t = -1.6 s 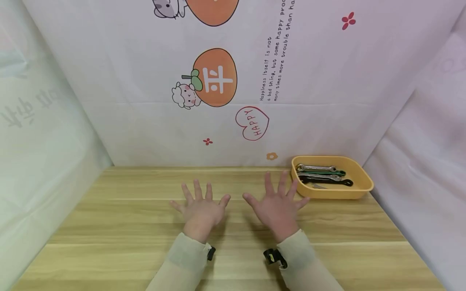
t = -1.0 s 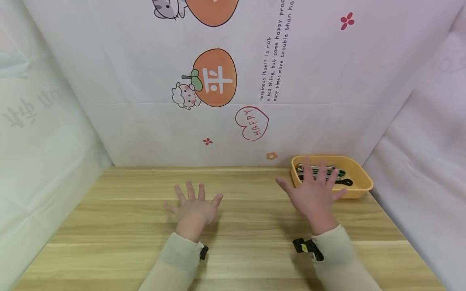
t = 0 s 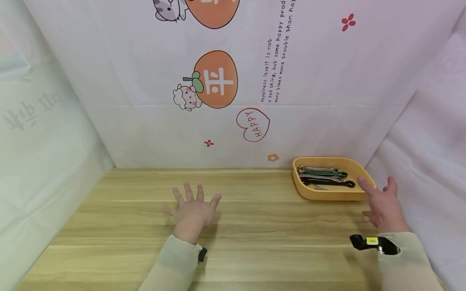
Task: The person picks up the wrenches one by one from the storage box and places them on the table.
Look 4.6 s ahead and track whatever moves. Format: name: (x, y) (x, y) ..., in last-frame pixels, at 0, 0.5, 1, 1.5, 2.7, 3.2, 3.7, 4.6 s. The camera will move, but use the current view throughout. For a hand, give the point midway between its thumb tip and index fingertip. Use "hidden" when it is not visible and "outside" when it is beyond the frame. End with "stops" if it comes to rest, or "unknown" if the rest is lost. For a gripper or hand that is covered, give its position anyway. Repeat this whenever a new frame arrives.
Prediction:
yellow plastic storage box: (333, 179) (333, 179) (334, 178) (331, 179) (303, 189) (293, 195) (289, 197) (284, 198)
right hand: (382, 178) (377, 183) (373, 183) (367, 184) (341, 194) (333, 200) (326, 198) (320, 198)

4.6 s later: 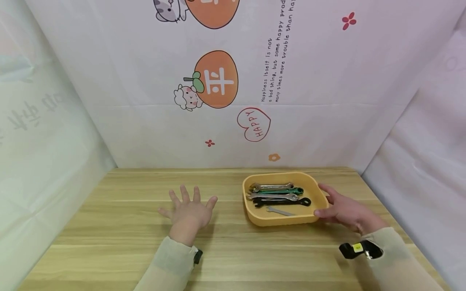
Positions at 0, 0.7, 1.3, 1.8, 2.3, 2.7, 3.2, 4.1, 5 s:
yellow plastic storage box: (285, 198) (276, 202) (270, 204) (263, 207) (259, 209) (256, 209) (252, 209) (249, 211) (245, 214)
left hand: (211, 192) (217, 191) (222, 193) (225, 199) (221, 200) (219, 199) (216, 200) (212, 201) (206, 204)
right hand: (321, 198) (312, 201) (307, 203) (300, 206) (296, 208) (293, 210) (289, 210) (286, 211) (282, 214)

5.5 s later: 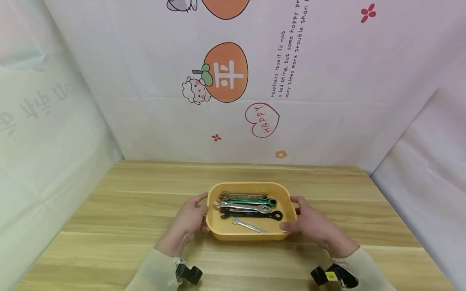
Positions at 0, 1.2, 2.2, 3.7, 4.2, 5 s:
right hand: (289, 210) (283, 175) (259, 183) (247, 218) (245, 221) (252, 228)

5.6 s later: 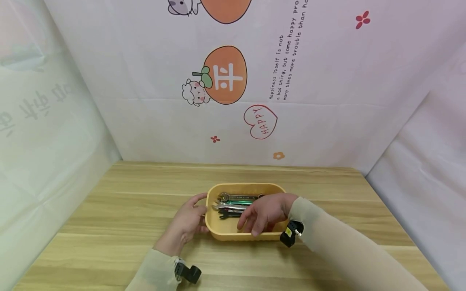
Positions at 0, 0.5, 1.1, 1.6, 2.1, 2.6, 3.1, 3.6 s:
small silver combination wrench: hidden (249, 233) (249, 228) (252, 209) (263, 199) (286, 191) (310, 200) (339, 211)
right hand: (251, 231) (253, 233) (255, 229) (257, 210) (267, 197) (288, 189) (312, 198) (342, 207)

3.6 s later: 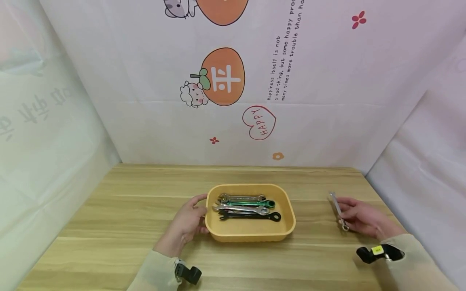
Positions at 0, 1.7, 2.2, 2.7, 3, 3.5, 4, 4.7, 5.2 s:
small silver combination wrench: (339, 211) (382, 218) (385, 218) stops
right hand: (342, 207) (382, 217) unknown

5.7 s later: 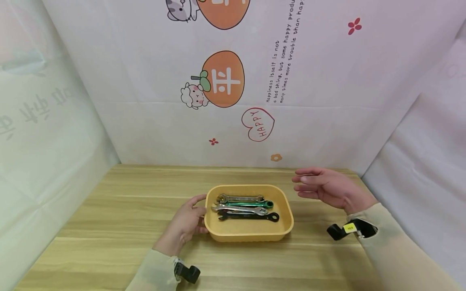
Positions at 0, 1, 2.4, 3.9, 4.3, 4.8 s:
right hand: (303, 176) (252, 186) (244, 200) stops

